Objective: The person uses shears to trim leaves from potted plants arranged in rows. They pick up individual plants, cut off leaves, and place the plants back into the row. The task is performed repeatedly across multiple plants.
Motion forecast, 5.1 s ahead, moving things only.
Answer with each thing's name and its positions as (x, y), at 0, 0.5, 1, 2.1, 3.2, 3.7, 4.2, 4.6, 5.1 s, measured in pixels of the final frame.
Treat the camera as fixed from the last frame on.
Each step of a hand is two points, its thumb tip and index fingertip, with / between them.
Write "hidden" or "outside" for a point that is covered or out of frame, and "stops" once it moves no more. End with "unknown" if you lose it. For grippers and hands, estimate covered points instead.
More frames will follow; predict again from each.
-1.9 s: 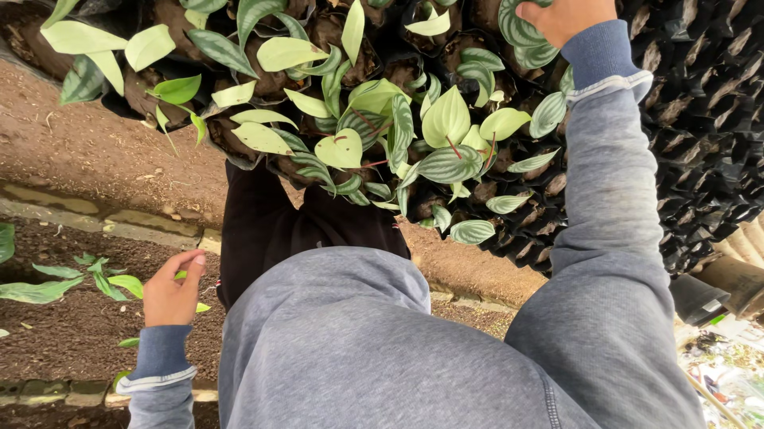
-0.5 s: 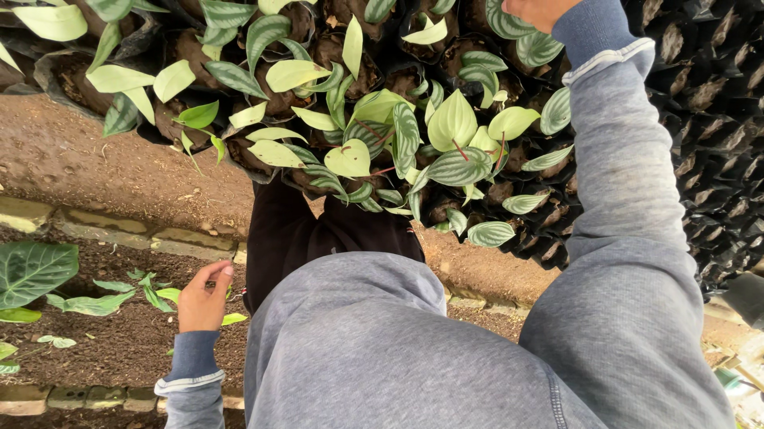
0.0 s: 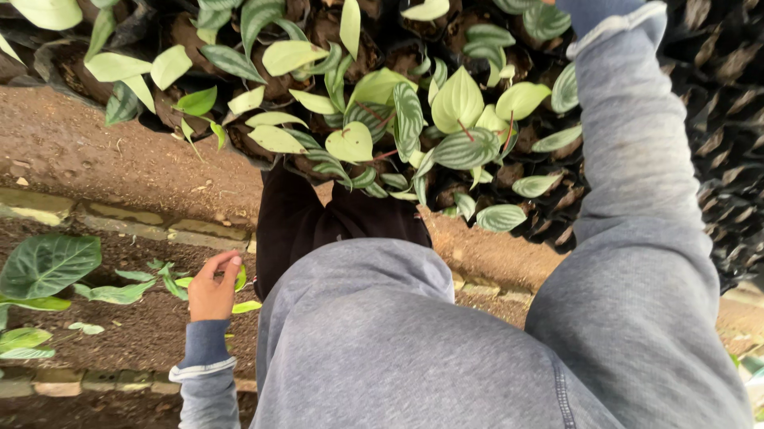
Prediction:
scissors with black and orange handles: hidden hidden hidden outside outside outside outside (62, 390) hidden
round striped leaf cutting: (457, 102) (457, 102) (465, 91) (37, 231) outside outside outside (90, 206) (236, 269)
left hand: (237, 261)/(235, 254) (264, 236)/(264, 227) (424, 217)/(431, 214) outside outside outside outside (2, 385)/outside (134, 361)/(139, 349)

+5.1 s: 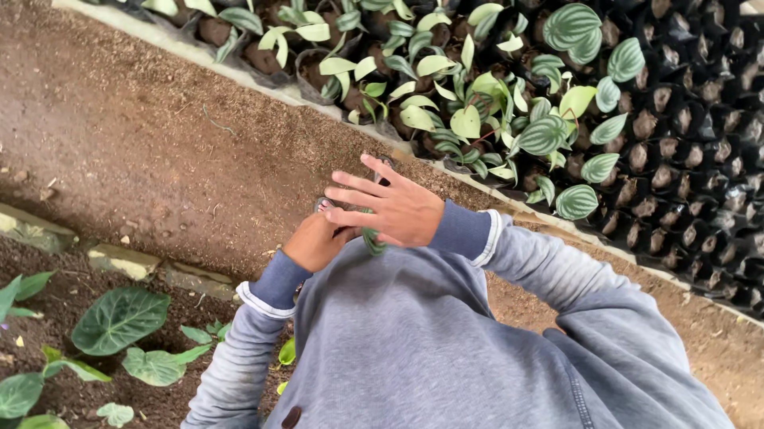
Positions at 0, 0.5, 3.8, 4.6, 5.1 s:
scissors with black and orange handles: hidden hidden (313, 220) (395, 206) (358, 169)
round striped leaf cutting: (374, 241) (469, 91) hidden hidden outside
small striped leaf cutting: (505, 105) (505, 105) (505, 105) (393, 106) (312, 120)
left hand: (356, 230)/(358, 223) (404, 150)/(404, 149) (319, 182)/(317, 182) (390, 158)/(403, 148) (336, 122)/(352, 113)
right hand: (378, 244)/(329, 213) (425, 152)/(427, 128) (538, 11)/(540, 12) (436, 134)/(439, 128) (360, 173)/(361, 151)

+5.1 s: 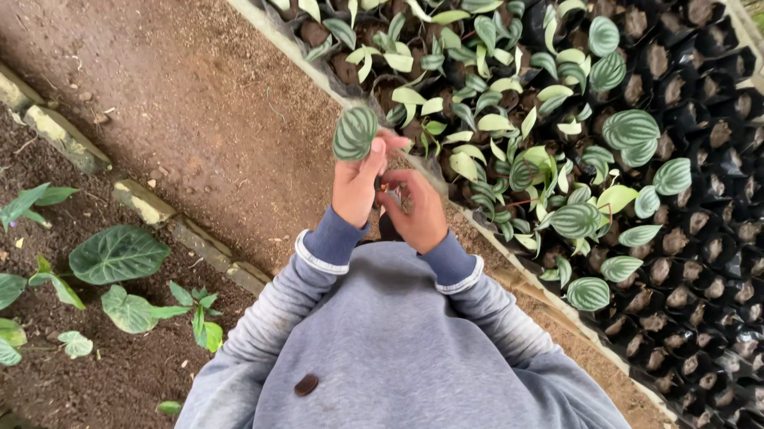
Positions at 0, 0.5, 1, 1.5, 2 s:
scissors with black and orange handles: (380, 191) (377, 191) (374, 184) (369, 178) hidden
small striped leaf cutting: (355, 133) (297, 111) (303, 113) (303, 116) (328, 173)
left hand: (374, 143)/(392, 140) (319, 118)/(316, 80) (326, 120)/(324, 83) (324, 121)/(332, 94) (332, 193)/(339, 207)
right hand: (380, 195)/(388, 176) (382, 217)/(379, 184) (372, 212)/(373, 178) (371, 208)/(373, 180) (350, 221)/(352, 197)

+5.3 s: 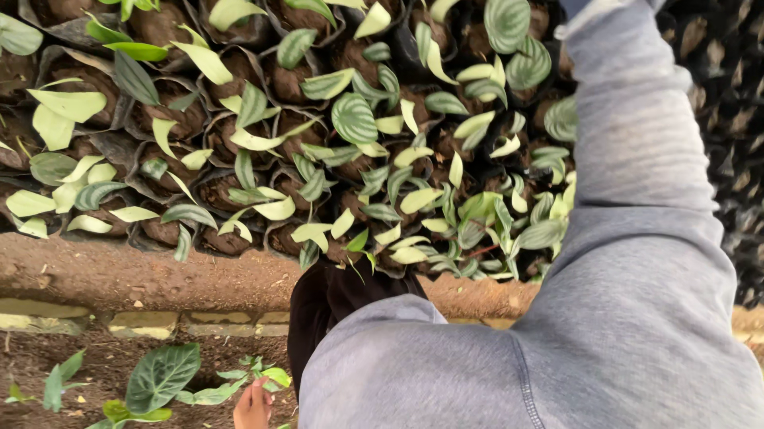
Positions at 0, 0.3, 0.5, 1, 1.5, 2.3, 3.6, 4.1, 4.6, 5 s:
large striped leaf cutting: (480, 209) (480, 209) (480, 209) (487, 222) (457, 304) (372, 344) (299, 357) (276, 393) (270, 397) (260, 405)
left hand: (258, 370)/(270, 367) (257, 380)/(266, 374) (257, 385)/(265, 377) (305, 398)/(313, 386) (458, 406)/(459, 383) (406, 411)/(407, 403) outside outside outside outside

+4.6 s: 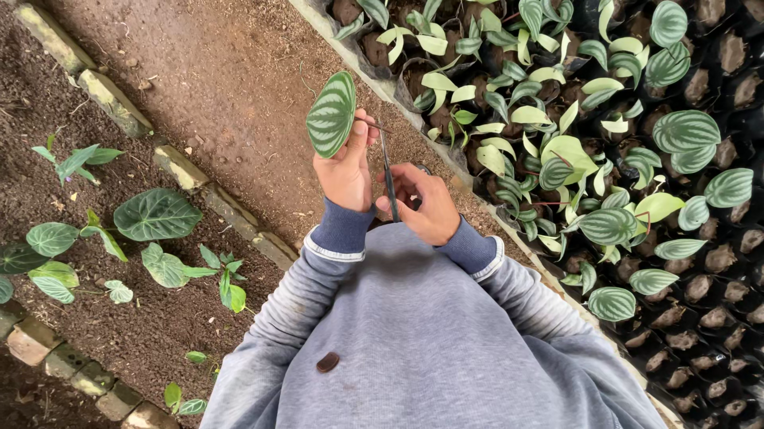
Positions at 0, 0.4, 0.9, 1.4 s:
scissors with black and orange handles: (388, 179) (372, 177) (318, 219) (349, 210)
large striped leaf cutting: (332, 114) (315, 118) (300, 150) (363, 212)
left hand: (360, 127)/(355, 113) (342, 129)/(339, 115) (314, 169)/(319, 166) (353, 205)/(359, 201)
right hand: (379, 203)/(383, 180) (368, 199)/(369, 180) (333, 227)/(336, 201) (358, 223)/(363, 196)

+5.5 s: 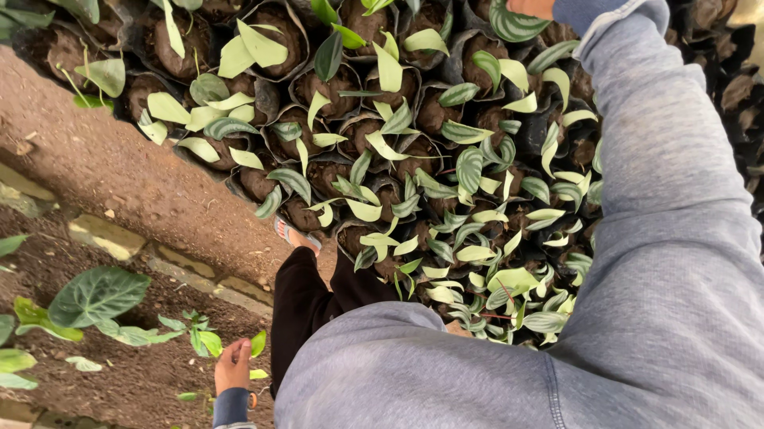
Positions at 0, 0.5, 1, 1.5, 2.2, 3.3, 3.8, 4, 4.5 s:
scissors with black and orange handles: (252, 399) (233, 403) outside (310, 408) (468, 414) outside outside outside outside
pointed striped leaf cutting: (513, 284) (513, 284) (513, 284) (499, 281) (465, 329) outside outside outside outside
left hand: (249, 334)/(246, 333) (238, 337)/(239, 332) (252, 373)/(251, 367) (319, 369)/(320, 356) (470, 394)/(476, 381) outside outside outside outside

